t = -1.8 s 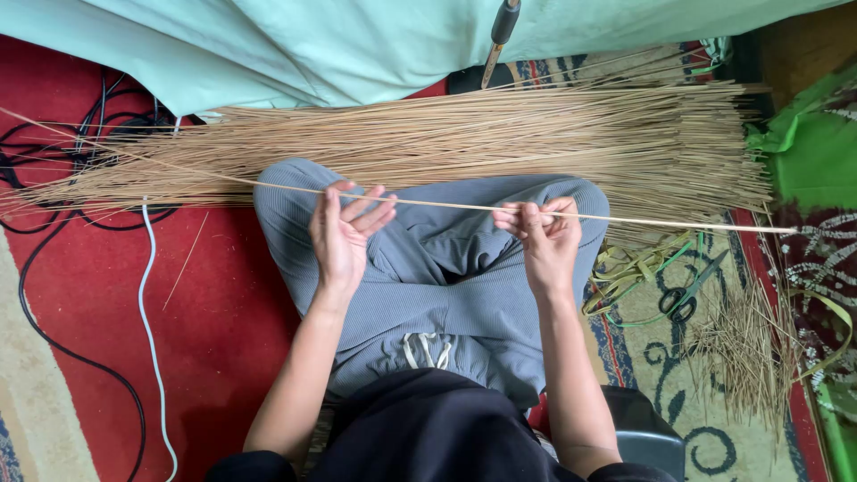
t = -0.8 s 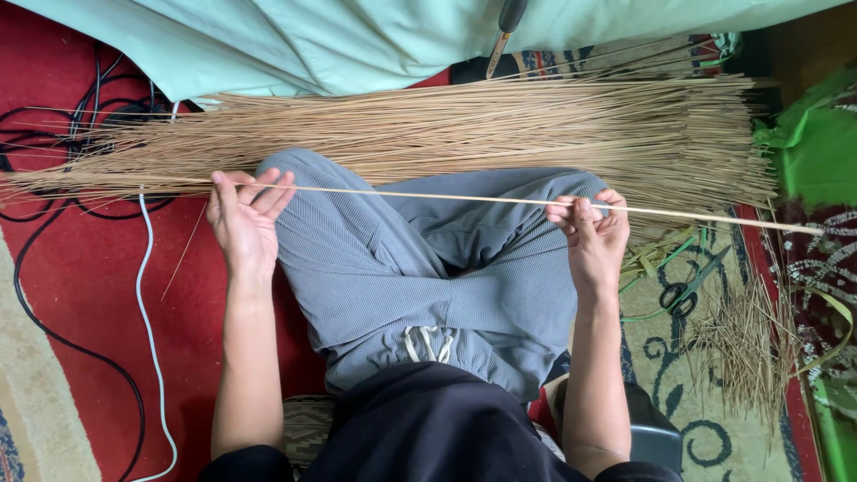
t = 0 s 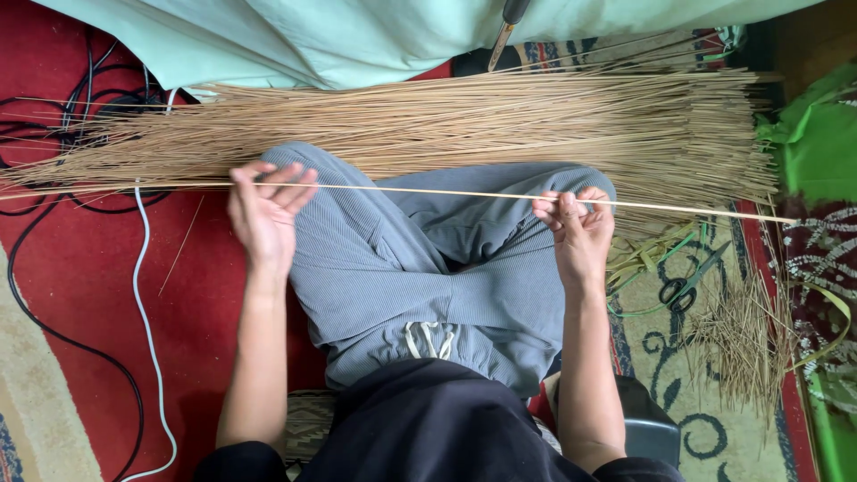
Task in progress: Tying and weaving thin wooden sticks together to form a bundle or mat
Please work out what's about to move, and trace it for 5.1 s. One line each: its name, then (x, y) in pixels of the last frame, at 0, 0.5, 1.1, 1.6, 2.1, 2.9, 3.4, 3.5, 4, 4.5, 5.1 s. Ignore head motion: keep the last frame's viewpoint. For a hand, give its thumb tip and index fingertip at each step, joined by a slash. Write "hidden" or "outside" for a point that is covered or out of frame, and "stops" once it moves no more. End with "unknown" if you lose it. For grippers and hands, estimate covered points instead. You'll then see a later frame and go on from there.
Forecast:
long thin wooden stick: (395, 190) (341, 205) (335, 214) (332, 205) (309, 199) (279, 194) (265, 195) (262, 197) (254, 192) (268, 184) (262, 191)
left hand: (230, 172)/(267, 170) (404, 198)/(425, 203) (406, 204)/(425, 208) (404, 203)/(428, 216) (424, 204)/(436, 199) (432, 205)/(452, 206) (429, 200)/(446, 200) (433, 198)/(449, 201) (398, 191)/(422, 196) (377, 185)/(405, 191) (387, 189)/(412, 194)
right hand: (574, 196)/(585, 195) (514, 206)/(522, 203) (502, 206)/(504, 205) (517, 208)/(495, 214) (536, 206)/(508, 207) (534, 208)/(507, 212) (553, 208)/(524, 205) (549, 205)/(519, 205) (583, 206)/(549, 204) (608, 205)/(574, 203) (593, 201)/(561, 201)

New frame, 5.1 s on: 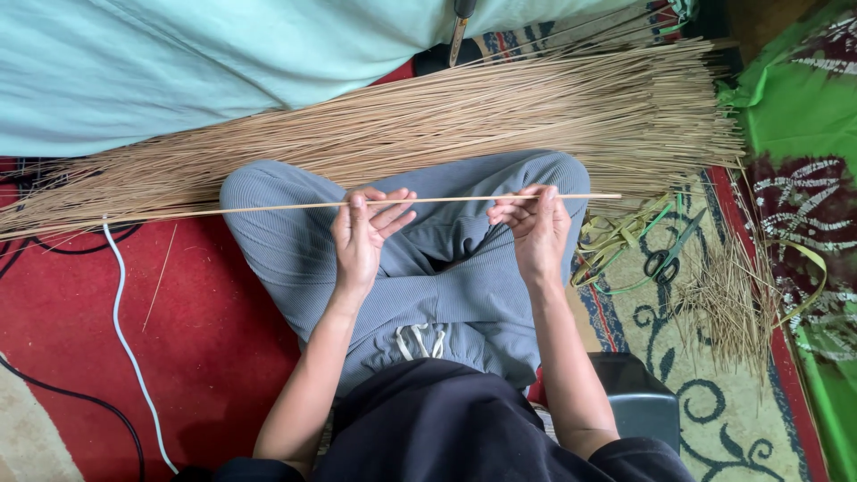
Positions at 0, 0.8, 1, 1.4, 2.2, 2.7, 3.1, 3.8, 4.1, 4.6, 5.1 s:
long thin wooden stick: (225, 212) (279, 204) (285, 202) (309, 204) (366, 196) (374, 199) (375, 203) (422, 212) (412, 205) (394, 204) (450, 201)
left hand: (353, 197)/(379, 200) (378, 200)/(408, 206) (382, 202)/(411, 209) (363, 198)/(391, 203) (362, 192)/(387, 196) (368, 196)/(393, 200) (380, 199)/(403, 203) (369, 199)/(390, 206) (328, 194)/(355, 201) (298, 191)/(330, 200) (255, 188)/(291, 197)
right hand: (557, 190)/(528, 192) (505, 198)/(481, 204) (504, 195)/(480, 204) (503, 194)/(473, 199) (514, 187)/(492, 194) (498, 190)/(479, 198) (482, 195)/(463, 201) (477, 194)/(459, 205) (490, 188)/(471, 198) (497, 190)/(477, 198) (508, 186)/(489, 194)

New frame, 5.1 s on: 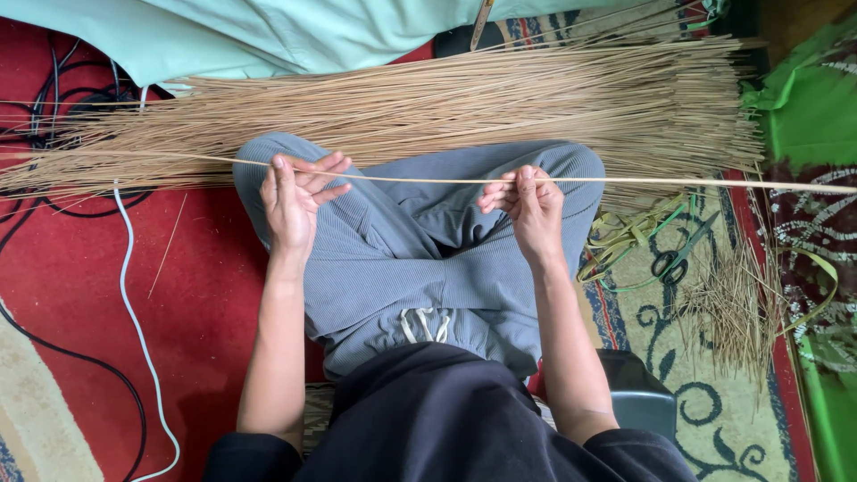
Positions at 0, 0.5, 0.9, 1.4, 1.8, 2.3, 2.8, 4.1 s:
long thin wooden stick: (469, 181) (488, 182) (496, 180) (357, 193) (310, 190) (260, 197) (217, 176) (169, 193)
left hand: (272, 157)/(308, 169) (216, 159)/(251, 173) (195, 160)/(230, 173) (379, 185)/(391, 175) (325, 179)/(343, 173) (387, 183)/(402, 182) (410, 179)/(424, 176) (427, 186)/(434, 175)
right hand: (529, 169)/(509, 176) (548, 169)/(527, 177) (567, 171)/(547, 178) (471, 179)/(451, 186) (552, 171)/(528, 177) (494, 181)/(471, 189) (529, 182)/(500, 189) (536, 186)/(507, 187)

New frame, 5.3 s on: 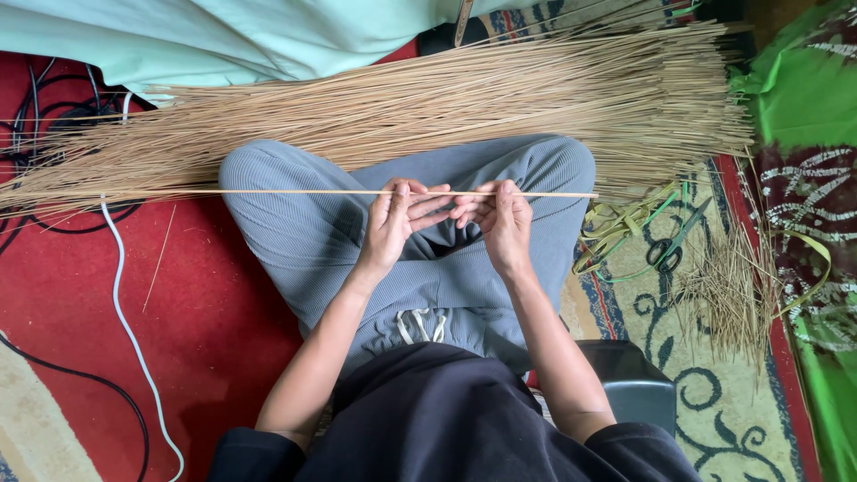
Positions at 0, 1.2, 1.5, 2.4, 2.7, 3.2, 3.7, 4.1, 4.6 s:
long thin wooden stick: (202, 191) (260, 191) (272, 181) (293, 184) (260, 189) (197, 200) (178, 211) (186, 205) (179, 201)
left hand: (399, 184)/(420, 190) (383, 182)/(407, 190) (392, 185)/(417, 196) (355, 175)/(383, 183) (343, 182)/(359, 180) (372, 191)/(362, 181) (358, 184)/(345, 178) (354, 183)/(341, 177) (398, 194)/(384, 189)
right hand: (510, 183)/(482, 187) (515, 182)/(484, 187) (516, 181)/(487, 191) (503, 183)/(483, 186) (506, 179)/(491, 182) (488, 189)/(483, 190) (559, 165)/(546, 170) (564, 173)/(553, 157) (499, 190)/(506, 178)

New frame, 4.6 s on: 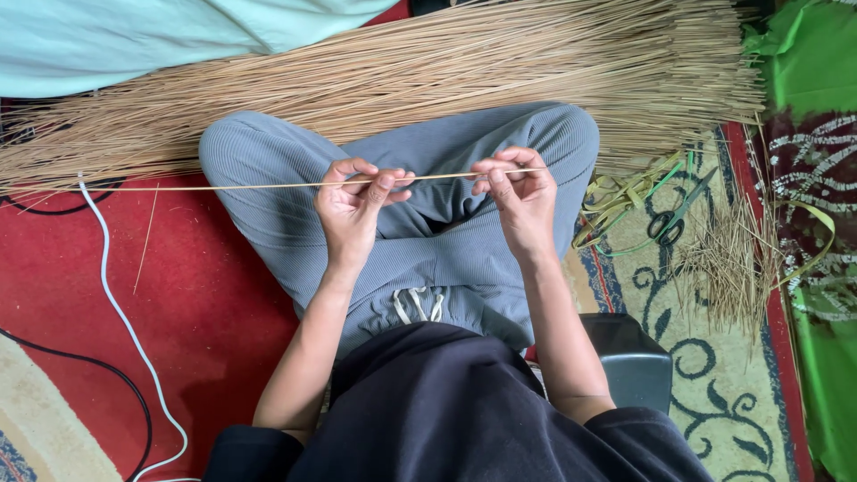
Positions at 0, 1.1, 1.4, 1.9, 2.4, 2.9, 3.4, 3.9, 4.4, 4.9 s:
long thin wooden stick: (153, 189) (125, 205) (141, 214) (137, 213) (133, 215) (140, 209) (153, 216) (154, 234) (176, 180) (187, 175)
left hand: (388, 176)/(374, 170) (401, 183)/(387, 169) (377, 174)/(364, 162) (375, 168)/(362, 159) (369, 168)/(356, 158) (384, 173)/(365, 159) (411, 178)/(403, 159) (390, 165)/(393, 162) (257, 157)/(285, 129) (308, 163)/(342, 163)
right hand: (495, 169)/(503, 156) (527, 154)/(538, 149) (568, 141)/(569, 142) (496, 166)/(515, 134) (521, 154)/(545, 144) (486, 165)/(472, 161) (496, 165)/(484, 163) (495, 169)/(484, 168) (532, 158)/(521, 156) (552, 154)/(534, 153)

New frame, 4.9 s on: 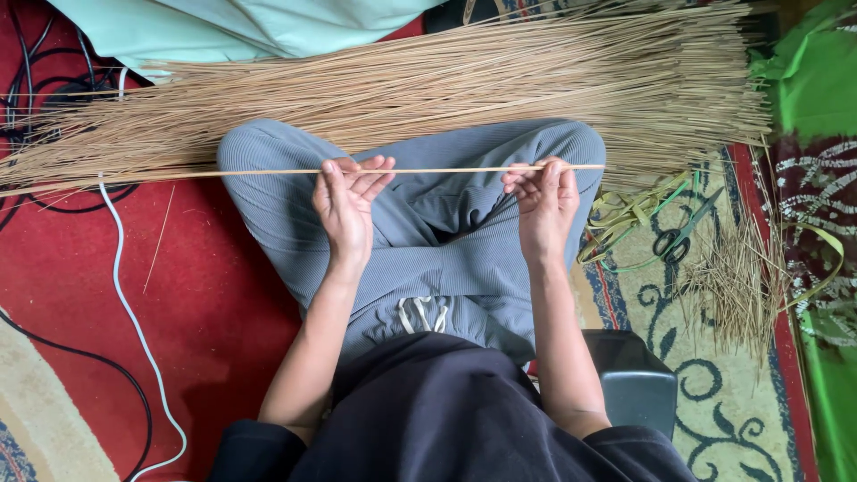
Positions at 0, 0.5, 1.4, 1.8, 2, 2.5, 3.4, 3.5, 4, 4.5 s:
long thin wooden stick: (208, 174) (228, 168) (299, 175) (311, 185) (306, 194) (277, 185) (238, 200) (236, 199) (227, 223) (227, 223)
left hand: (323, 166)/(356, 167) (286, 159)/(322, 167) (226, 160)/(266, 170) (165, 165)/(208, 179) (159, 165)/(198, 182) (187, 173)/(221, 157) (388, 203)/(401, 206) (390, 203)/(403, 211) (414, 144)/(417, 159) (424, 107)/(424, 98)
right hand: (561, 164)/(544, 163) (579, 156)/(564, 158) (672, 169)/(656, 167) (678, 175)/(661, 175) (672, 176)/(655, 177) (635, 176)/(620, 175) (511, 208)/(497, 211) (511, 208)/(496, 214) (493, 141)/(495, 145) (478, 99)/(473, 96)

